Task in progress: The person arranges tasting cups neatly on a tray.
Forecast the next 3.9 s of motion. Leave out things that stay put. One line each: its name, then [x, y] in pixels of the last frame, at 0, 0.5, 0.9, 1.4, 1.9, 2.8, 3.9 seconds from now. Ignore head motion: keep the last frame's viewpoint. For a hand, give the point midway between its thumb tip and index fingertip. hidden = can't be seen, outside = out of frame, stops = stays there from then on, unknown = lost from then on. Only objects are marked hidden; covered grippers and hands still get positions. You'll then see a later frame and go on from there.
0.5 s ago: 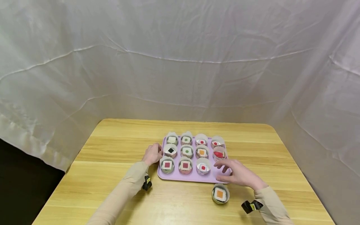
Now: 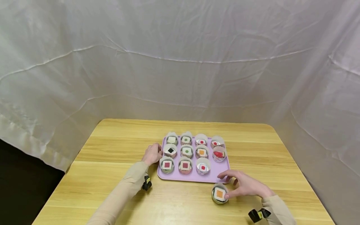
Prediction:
tasting cup with orange-centered sushi piece: [220, 194] [220, 194] [220, 194] [220, 194] [220, 193] [222, 187] [222, 176]
right hand: [222, 186] [218, 192] [218, 196] [217, 196] [217, 195] [219, 189] [221, 177]

